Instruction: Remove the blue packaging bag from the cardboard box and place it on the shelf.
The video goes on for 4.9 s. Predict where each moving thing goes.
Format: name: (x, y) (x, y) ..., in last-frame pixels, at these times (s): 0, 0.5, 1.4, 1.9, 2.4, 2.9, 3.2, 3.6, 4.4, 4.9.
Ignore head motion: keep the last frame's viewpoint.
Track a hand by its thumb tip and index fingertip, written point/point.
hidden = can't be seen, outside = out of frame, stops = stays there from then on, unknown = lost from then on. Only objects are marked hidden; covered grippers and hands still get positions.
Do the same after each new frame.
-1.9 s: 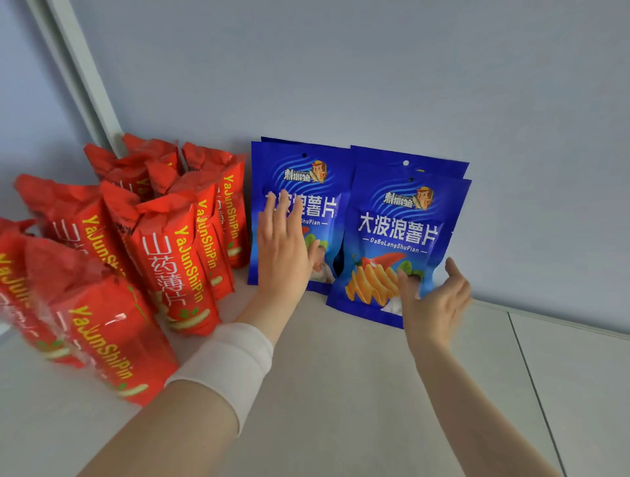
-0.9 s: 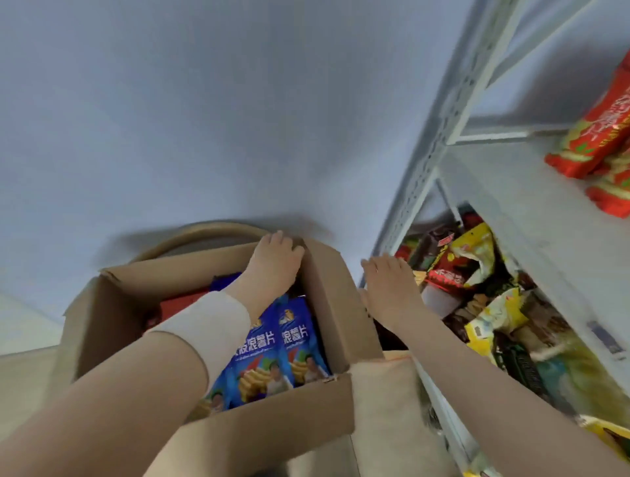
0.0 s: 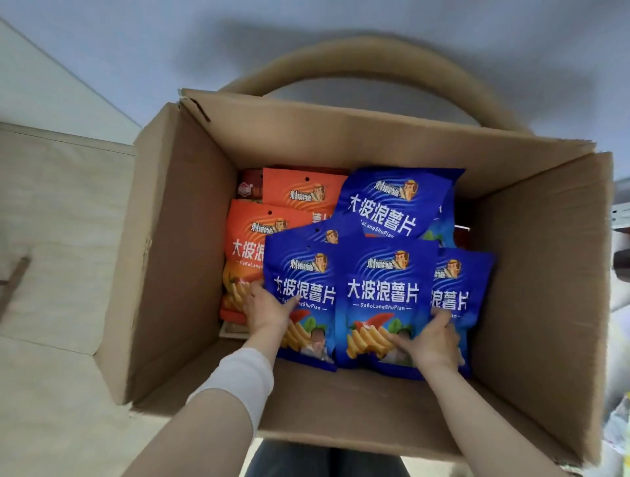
blue chip bag: (300, 298) (286, 295) hidden hidden hidden hidden hidden hidden hidden hidden
right hand: (391, 333)/(431, 314) (393, 338)/(406, 326) unknown

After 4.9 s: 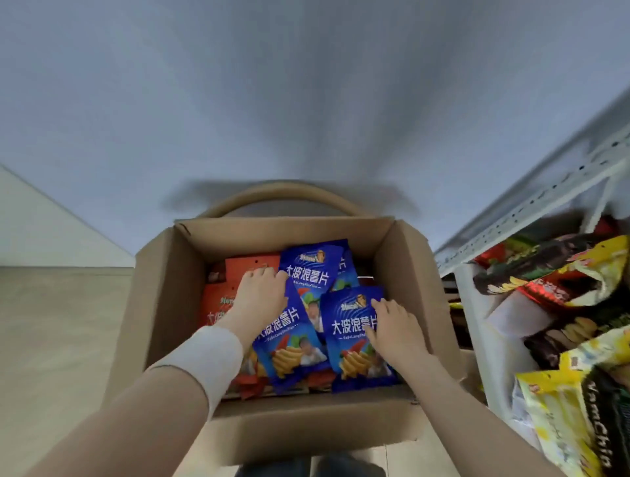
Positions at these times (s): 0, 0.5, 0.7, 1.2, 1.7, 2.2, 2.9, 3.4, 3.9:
blue chip bag: (287, 339) (281, 335) (281, 339) (275, 329) (281, 271) outside outside outside outside
blue chip bag: (354, 336) (356, 331) (356, 332) (342, 334) (387, 324) outside hidden outside outside
left hand: (288, 292)/(284, 272) (278, 329)/(248, 331) (277, 330)/(240, 337) (271, 321)/(261, 321) (271, 277)/(263, 269) outside outside outside outside
right hand: (363, 321)/(372, 292) (349, 357)/(383, 327) (349, 359)/(384, 327) (351, 357)/(358, 346) (389, 353)/(397, 346) outside outside outside outside

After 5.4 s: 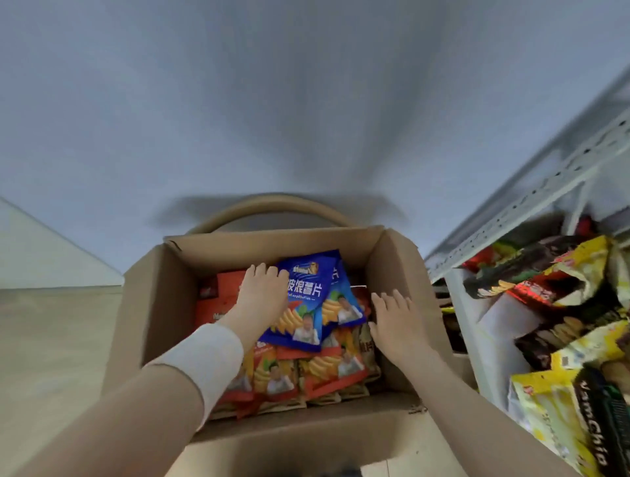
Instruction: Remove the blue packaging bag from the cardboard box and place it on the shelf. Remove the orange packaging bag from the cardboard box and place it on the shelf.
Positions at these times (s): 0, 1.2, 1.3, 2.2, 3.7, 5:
blue chip bag: (300, 300) (277, 281) (271, 284) hidden outside hidden
blue chip bag: (340, 295) (334, 299) (342, 305) outside outside hidden
left hand: (284, 290)/(283, 270) (267, 315)/(255, 304) (264, 312)/(253, 300) outside outside (242, 311)/(244, 295)
right hand: (368, 314)/(373, 285) (336, 327)/(341, 318) (345, 335)/(351, 325) outside outside (355, 332)/(360, 303)

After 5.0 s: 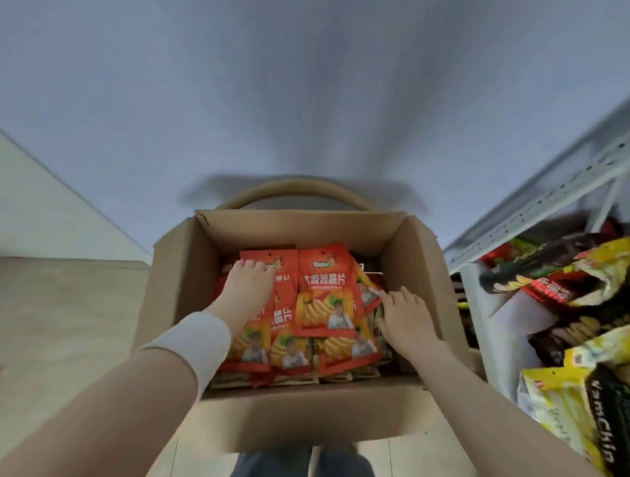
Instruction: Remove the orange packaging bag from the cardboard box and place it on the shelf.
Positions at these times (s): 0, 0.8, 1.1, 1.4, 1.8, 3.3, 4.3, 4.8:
orange chip bag: (248, 336) (251, 325) (258, 322) (262, 306) (343, 295) hidden outside outside
orange chip bag: (327, 290) (321, 291) (321, 292) (338, 296) (471, 370) hidden hidden hidden
left hand: (268, 282)/(270, 268) (250, 326)/(213, 327) (254, 328)/(234, 328) (255, 316)/(244, 307) (327, 308)/(315, 285) unknown
right hand: (375, 310)/(381, 283) (330, 311)/(344, 310) (321, 311)/(330, 310) (343, 316)/(344, 315) (461, 406)/(473, 425) unknown

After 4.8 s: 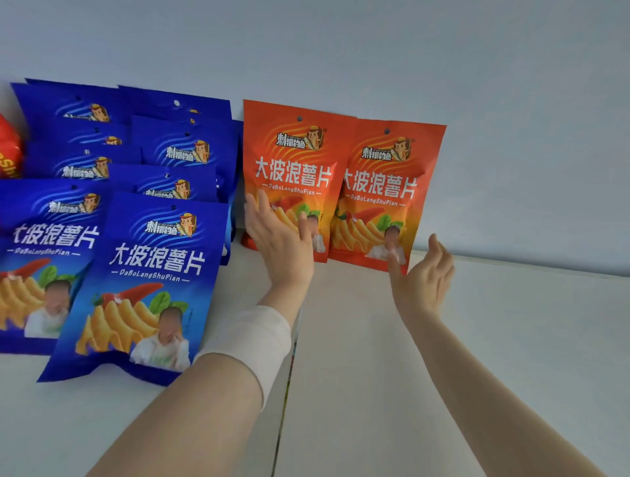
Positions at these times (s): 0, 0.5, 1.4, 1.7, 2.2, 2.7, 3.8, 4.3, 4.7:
orange chip bag: hidden hidden hidden hidden hidden hidden hidden outside (268, 225)
orange chip bag: hidden hidden hidden hidden outside outside hidden outside (407, 277)
left hand: (304, 208)/(260, 190) outside/(163, 449) unknown
right hand: (391, 246)/(435, 234) outside/(302, 418) unknown

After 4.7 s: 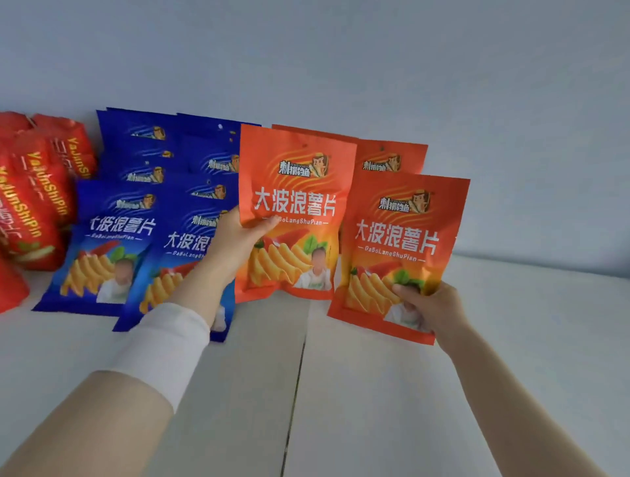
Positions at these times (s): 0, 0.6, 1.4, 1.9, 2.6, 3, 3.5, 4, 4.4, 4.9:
orange chip bag: (292, 213) (301, 198) stops
orange chip bag: (397, 254) (379, 220) (377, 226) stops
left hand: (280, 214)/(274, 201) (296, 195)/(269, 178) (276, 266)/(287, 243) outside unknown
right hand: (389, 282)/(406, 283) (373, 242)/(397, 240) (333, 281)/(348, 243) outside unknown

